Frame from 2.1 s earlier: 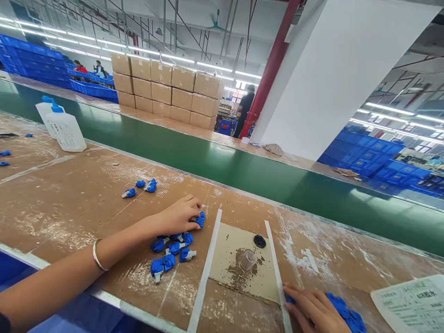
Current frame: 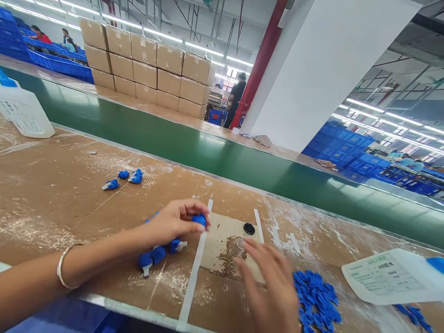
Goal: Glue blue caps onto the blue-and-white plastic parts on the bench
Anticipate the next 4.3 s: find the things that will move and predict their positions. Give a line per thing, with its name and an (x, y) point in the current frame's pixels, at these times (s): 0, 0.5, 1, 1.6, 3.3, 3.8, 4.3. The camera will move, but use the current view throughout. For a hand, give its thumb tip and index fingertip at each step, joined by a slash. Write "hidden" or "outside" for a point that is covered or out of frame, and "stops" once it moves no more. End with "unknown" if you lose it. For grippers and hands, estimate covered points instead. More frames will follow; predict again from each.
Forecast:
blue-and-white plastic part: (199, 221) (174, 201) (158, 187) (158, 187) hidden hidden hidden
blue-and-white plastic part: (189, 207) (189, 207) (190, 204) (204, 222) hidden (158, 183) (158, 183)
small blue cap: (199, 218) (175, 199) (159, 186) (159, 186) hidden hidden hidden
small blue cap: hidden hidden hidden (242, 248) hidden (159, 182) (159, 182)
small blue cap: hidden hidden hidden hidden (297, 285) (288, 289) (277, 294)
left hand: (202, 227)/(207, 216) (177, 195)/(183, 193) (193, 206)/(200, 202) (207, 227)/(212, 215) (162, 187)/(170, 188) (184, 218)/(179, 212) (187, 217)/(189, 214)

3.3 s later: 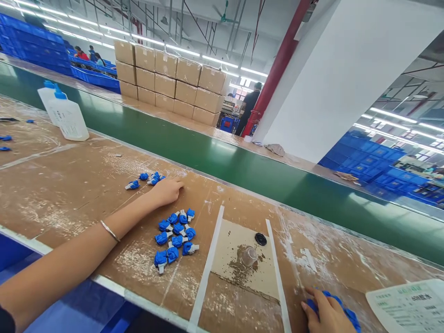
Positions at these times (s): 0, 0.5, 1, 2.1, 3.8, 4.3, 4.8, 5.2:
blue-and-white plastic part: (190, 215) (191, 213) (198, 215) (225, 256) (171, 179) stops
blue-and-white plastic part: hidden hidden hidden (182, 216) (182, 216) (190, 208) (199, 212) (199, 214)
small blue cap: (312, 304) (301, 307) (290, 310) (244, 265) hidden hidden hidden hidden
left hand: (177, 189)/(184, 190) (197, 220)/(192, 214) (199, 219)/(201, 217) (229, 262)/(236, 238) (187, 199)/(189, 200) (190, 213)/(192, 211) (199, 214)/(194, 214) (199, 217)/(205, 214)

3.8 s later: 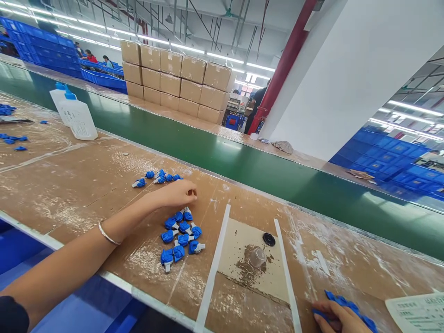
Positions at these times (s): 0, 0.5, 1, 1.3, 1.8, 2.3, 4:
blue-and-white plastic part: (187, 215) (196, 206) (205, 209) (204, 212) (232, 249) (233, 252) hidden
small blue cap: hidden hidden hidden (265, 253) (255, 260) (240, 253) hidden
left hand: (193, 197)/(195, 198) (195, 211)/(197, 209) (205, 212)/(200, 212) (205, 215)/(210, 212) (232, 251)/(240, 245) (235, 256)/(241, 245) (199, 234)/(204, 232)

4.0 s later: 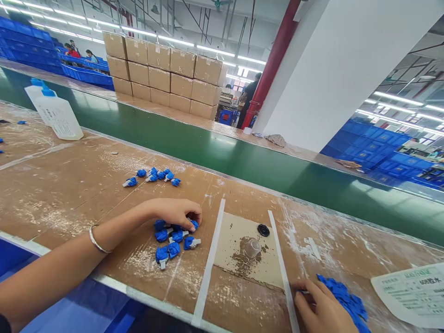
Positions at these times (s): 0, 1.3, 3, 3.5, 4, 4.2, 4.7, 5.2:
blue-and-white plastic part: (193, 224) (215, 229) hidden hidden hidden hidden hidden hidden
blue-and-white plastic part: (191, 242) (191, 242) (191, 242) (191, 242) (193, 241) (203, 236) (210, 229) (208, 227)
small blue cap: hidden hidden hidden (295, 295) (281, 295) (275, 296) (261, 296) (262, 299)
left hand: (193, 231)/(199, 228) (219, 222)/(225, 217) (186, 189)/(193, 190) (193, 195)/(196, 195) (189, 252)/(195, 241) (200, 244)/(206, 239) (206, 231)/(207, 232) (206, 231)/(215, 228)

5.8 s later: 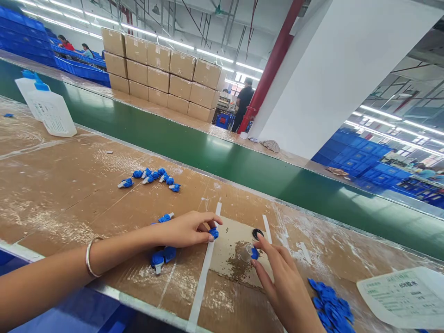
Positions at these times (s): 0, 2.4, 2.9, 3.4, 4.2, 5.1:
blue-and-white plastic part: (213, 234) (178, 185) stops
blue-and-white plastic part: hidden (165, 221) (189, 207) (191, 207) (217, 243) (219, 247)
small blue cap: hidden hidden hidden (283, 290) (247, 260) (219, 245)
left hand: (215, 238)/(224, 228) (175, 220)/(174, 216) (191, 213)/(190, 213) (186, 211)/(195, 209) (222, 249)/(224, 235) (222, 254)/(226, 236)

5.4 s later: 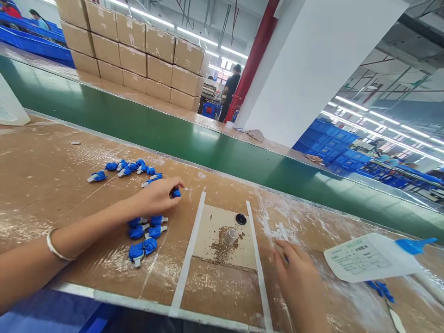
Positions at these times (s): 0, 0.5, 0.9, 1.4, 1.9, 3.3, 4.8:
blue-and-white plastic part: (176, 192) (165, 188) (157, 185) (157, 185) (157, 185) (157, 185) hidden
blue-and-white plastic part: (157, 220) (157, 220) (158, 223) (166, 212) (178, 212) (197, 248) (159, 169)
small blue cap: hidden (265, 255) (262, 264) (261, 265) (259, 259) (201, 246) hidden
left hand: (186, 198)/(185, 192) (170, 194)/(168, 192) (157, 226)/(162, 224) (170, 219)/(172, 210) (178, 218)/(186, 214) (207, 262)/(218, 237) (158, 234)/(159, 224)
right hand: (273, 250)/(271, 243) (270, 255)/(264, 249) (268, 265)/(261, 255) (264, 270)/(259, 259) (259, 263)/(258, 249) (201, 260)/(208, 243) unknown

